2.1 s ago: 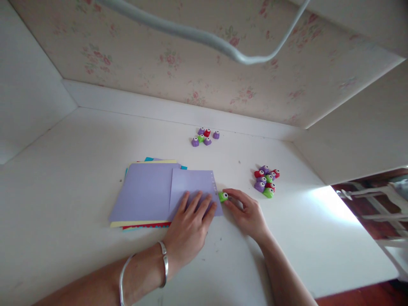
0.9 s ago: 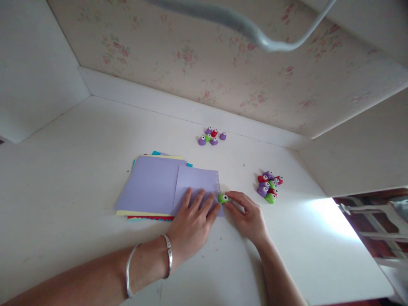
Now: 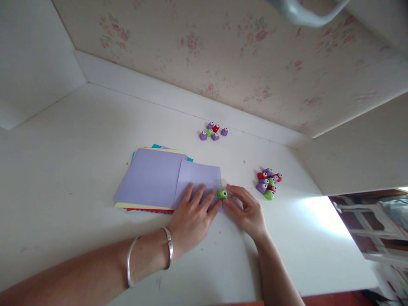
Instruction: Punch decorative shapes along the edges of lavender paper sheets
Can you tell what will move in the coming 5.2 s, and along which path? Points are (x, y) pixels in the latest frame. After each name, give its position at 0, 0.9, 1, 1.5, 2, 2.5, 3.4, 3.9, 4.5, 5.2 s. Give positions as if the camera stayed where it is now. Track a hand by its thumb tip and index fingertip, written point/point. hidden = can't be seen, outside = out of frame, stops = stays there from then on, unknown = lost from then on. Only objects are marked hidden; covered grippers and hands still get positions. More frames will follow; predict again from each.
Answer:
green one-eyed craft punch: (222, 195) (219, 195) (219, 196) (219, 195) (220, 195) (222, 194) (225, 197) (226, 195) (254, 196) (275, 208)
right hand: (227, 200)/(227, 190) (225, 192)/(226, 196) (225, 192)/(226, 196) (224, 193)/(225, 195) (222, 193)/(223, 195) (220, 195)/(227, 196) (222, 195)/(227, 196) (228, 199)/(223, 194) (254, 200)/(249, 195) (270, 210)/(266, 204)

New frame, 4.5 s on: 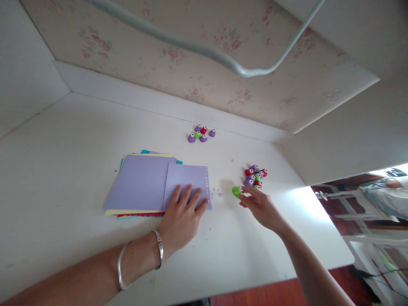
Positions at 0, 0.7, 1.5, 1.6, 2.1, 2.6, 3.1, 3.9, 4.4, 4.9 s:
green one-eyed craft punch: (237, 191) (256, 200) (255, 191) stops
purple one-eyed craft punch: (212, 133) (212, 133) (212, 133) (212, 133) (212, 133) (212, 134) (217, 156) (217, 193) stops
right hand: (240, 196)/(237, 191) (256, 203)/(253, 198) (252, 199)/(252, 197) (245, 196)/(245, 194) (218, 148)/(217, 141) (213, 136)/(212, 131) (217, 157)/(220, 149) (220, 198)/(219, 189) stops

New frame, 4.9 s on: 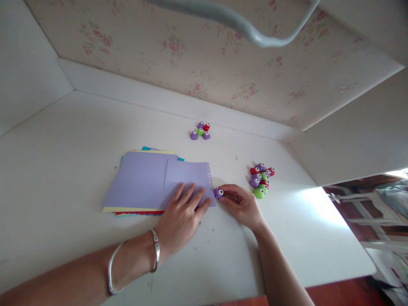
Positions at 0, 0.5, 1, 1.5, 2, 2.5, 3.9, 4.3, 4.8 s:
left hand: (200, 212)/(210, 200) (201, 212)/(211, 201) (204, 213)/(212, 203) (205, 210)/(207, 205) (213, 226)/(212, 215) (215, 231)/(214, 215) (212, 231)/(216, 218) stops
right hand: (221, 198)/(220, 190) (221, 198)/(220, 190) (220, 199)/(219, 192) (218, 201)/(216, 194) (220, 202)/(217, 197) (219, 203)/(216, 198) (218, 192)/(220, 195) (217, 192)/(216, 194) (217, 192)/(215, 195)

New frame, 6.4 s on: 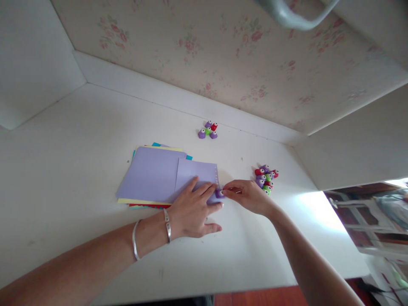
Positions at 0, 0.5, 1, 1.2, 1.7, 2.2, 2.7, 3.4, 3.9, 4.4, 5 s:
purple one-eyed craft punch: (220, 193) (220, 193) (220, 193) (221, 193) (221, 193) (223, 193) (232, 193) (264, 202) (268, 201) stops
left hand: (223, 229)/(223, 206) (222, 229)/(224, 206) (222, 229)/(224, 205) (222, 229)/(224, 204) (223, 228)/(224, 205) (222, 227)/(224, 206) (221, 228)/(224, 206) (215, 230)/(217, 217) (213, 228)/(215, 216) (215, 229)/(217, 216) (215, 229)/(216, 209)
right hand: (224, 191)/(223, 194) (222, 192)/(223, 194) (222, 193)/(225, 195) (222, 193)/(226, 195) (222, 193)/(226, 195) (222, 197)/(217, 189) (234, 196)/(229, 193) (263, 204)/(258, 200) (265, 203)/(263, 199) (264, 188)/(266, 192) (220, 146)/(216, 139)

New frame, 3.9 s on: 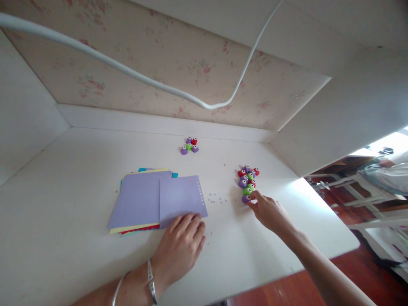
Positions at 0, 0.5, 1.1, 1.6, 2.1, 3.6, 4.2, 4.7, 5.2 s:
purple one-eyed craft punch: (194, 149) (194, 149) (194, 149) (197, 152) (213, 179) (213, 191) (217, 196) (215, 195) (213, 194)
left hand: (204, 237)/(205, 225) (206, 237)/(207, 225) (206, 237)/(205, 218) (206, 237)/(205, 218) (206, 237)/(205, 222) (204, 235)/(205, 219) (204, 238)/(206, 220) (205, 236)/(205, 218) (204, 234)/(202, 215)
right hand: (250, 201)/(249, 198) (245, 188)/(249, 191) (201, 159)/(197, 153) (198, 153)/(195, 152) (217, 177)/(217, 175) (218, 186)/(215, 184) (219, 191)/(215, 189) stops

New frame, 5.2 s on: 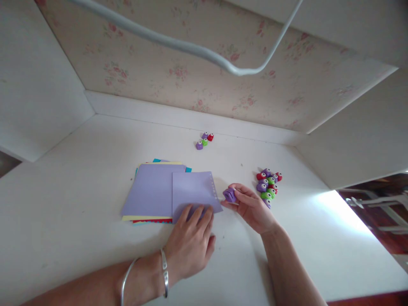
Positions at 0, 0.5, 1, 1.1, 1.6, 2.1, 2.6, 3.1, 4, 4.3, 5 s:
purple one-eyed craft punch: (229, 196) (232, 204) (228, 204) (228, 205) (229, 204) (229, 204) (229, 204) (229, 206) (229, 205) (229, 206) (226, 208)
right hand: (235, 191)/(230, 188) (236, 207)/(230, 200) (231, 207)/(227, 200) (232, 207)/(228, 200) (232, 206)/(229, 200) (233, 207)/(229, 200) (232, 206)/(229, 200) (233, 208)/(228, 201) (233, 207)/(231, 202) (233, 208)/(230, 203) (229, 212)/(225, 204)

